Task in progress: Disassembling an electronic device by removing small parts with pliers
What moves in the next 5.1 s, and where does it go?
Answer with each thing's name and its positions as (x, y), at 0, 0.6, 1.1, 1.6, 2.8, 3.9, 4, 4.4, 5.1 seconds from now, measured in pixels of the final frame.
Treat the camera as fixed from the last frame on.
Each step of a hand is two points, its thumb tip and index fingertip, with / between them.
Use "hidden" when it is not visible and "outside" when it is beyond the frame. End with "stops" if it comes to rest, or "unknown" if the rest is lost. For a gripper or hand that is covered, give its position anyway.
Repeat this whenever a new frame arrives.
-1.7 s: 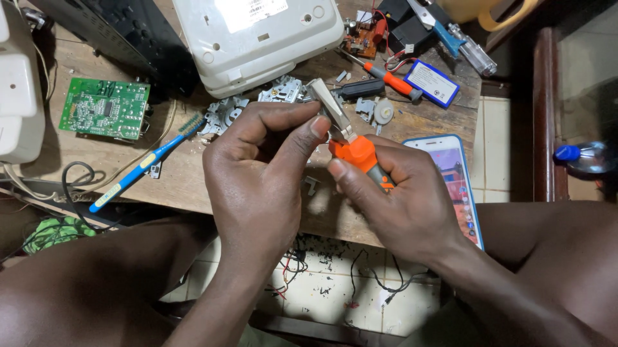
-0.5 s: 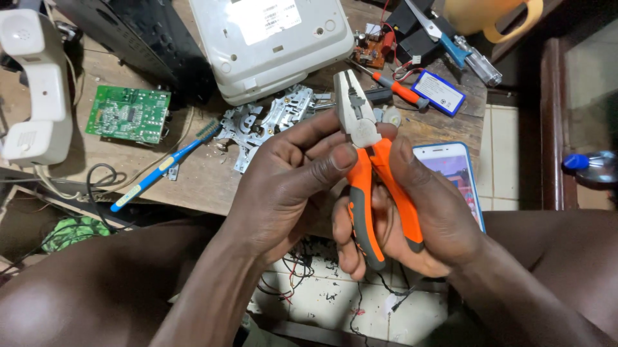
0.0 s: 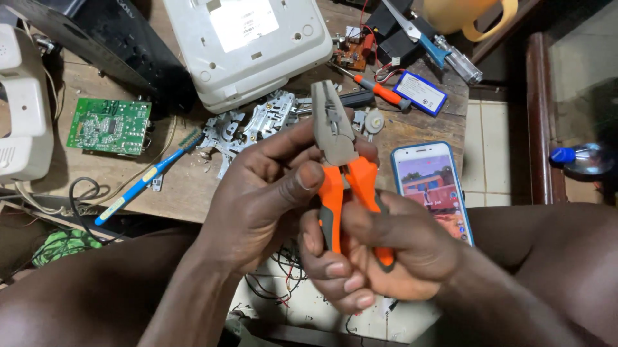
orange-handled pliers: (346, 175) (337, 165) (323, 159) (312, 175) (325, 173) (335, 167) (335, 168) (333, 176) (325, 171)
small flat metal piece: (332, 118) (332, 109) (288, 100) (238, 90) (266, 120) (260, 120) (257, 122) (251, 117) (231, 102)
left hand: (317, 173)/(349, 119) (294, 151)/(353, 175) (280, 124)/(290, 89) (218, 107)/(235, 63) (254, 130)/(262, 134) (263, 126)/(255, 119) (264, 128)/(254, 117) (256, 128)/(247, 110) (231, 113)/(223, 99)
right hand: (355, 220)/(314, 248) (323, 196)/(307, 231) (308, 191)/(308, 168) (308, 195)/(279, 193) (322, 187)/(299, 204) (323, 180)/(345, 174) (325, 180)/(350, 173) (317, 193)/(356, 225) (329, 192)/(298, 195)

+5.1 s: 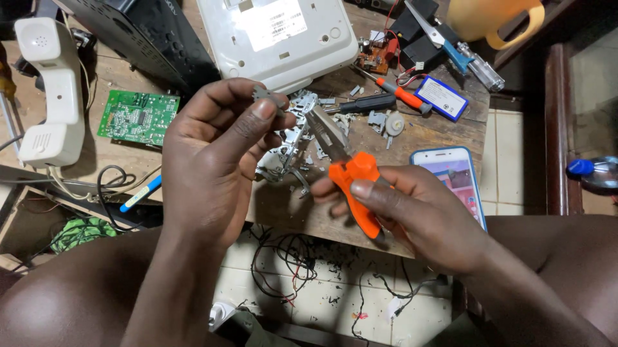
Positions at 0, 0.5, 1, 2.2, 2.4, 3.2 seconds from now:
orange-handled pliers: (351, 170) (356, 167) (349, 173) (354, 169) (354, 167) (332, 170)
small flat metal piece: (267, 98) (299, 115) (296, 109) (313, 121) hidden hidden
left hand: (267, 108)/(259, 95) (292, 116)/(288, 111) (292, 115)/(289, 106) (311, 127)/(296, 116) (312, 123)/(307, 119) (309, 122)/(318, 146)
right hand: (355, 190)/(322, 192) (364, 175)/(330, 193) (360, 182)/(322, 205) (341, 186)/(329, 187) (340, 180)/(356, 200) (427, 116)/(428, 129)

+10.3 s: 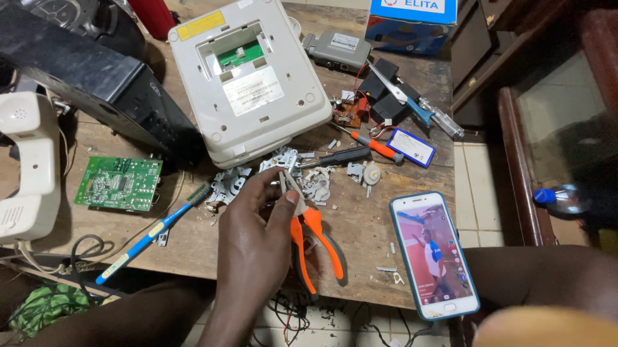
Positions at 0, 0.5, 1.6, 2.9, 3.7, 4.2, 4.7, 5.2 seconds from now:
orange-handled pliers: (306, 220) (307, 221) (308, 218) (318, 239) (329, 234) (333, 228) (335, 226) (338, 227)
small flat metal piece: hidden hidden hidden (255, 171) (279, 180) (290, 180) stops
yellow plastic mug: hidden (516, 53) (443, 61) stops
left hand: (290, 193)/(283, 171) (291, 194)/(285, 169) (286, 185)/(276, 153) (255, 176)/(248, 148) (270, 179)/(263, 172) (280, 180)/(276, 174) (282, 180)/(279, 178) (281, 186)/(282, 177)

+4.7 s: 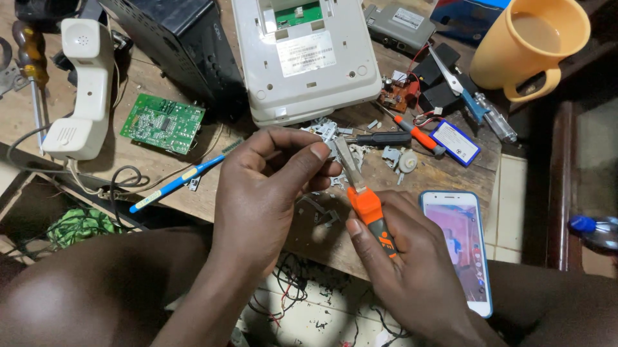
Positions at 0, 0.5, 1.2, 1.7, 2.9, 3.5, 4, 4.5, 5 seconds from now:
small flat metal piece: (330, 148) (331, 151) (334, 156) (328, 151) (326, 141) (331, 142) stops
right hand: (353, 223)/(344, 200) (359, 223)/(354, 228) (362, 232)/(349, 263) (352, 230)/(335, 240) (364, 225)/(339, 209) (362, 222)/(347, 201) (360, 221)/(357, 222) (362, 220)/(359, 224) (361, 219)/(361, 223)

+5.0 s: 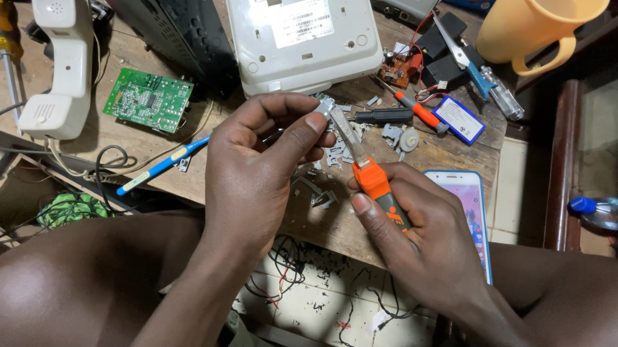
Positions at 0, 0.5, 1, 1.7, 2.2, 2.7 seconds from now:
orange-handled pliers: (372, 177) (378, 184) (372, 191) (403, 167) (436, 143) (432, 142)
small flat metal piece: (324, 110) (329, 120) (325, 126) (317, 104) (390, 179) hidden
left hand: (320, 118)/(316, 109) (322, 126)/(324, 109) (316, 130)/(323, 113) (306, 113)/(309, 91) (381, 175)/(385, 166) (388, 214)/(418, 231)
right hand: (359, 198)/(359, 204) (366, 198)/(385, 242) (366, 206)/(365, 242) (406, 189)/(373, 209) (397, 182)/(393, 174) (403, 170)/(397, 155)

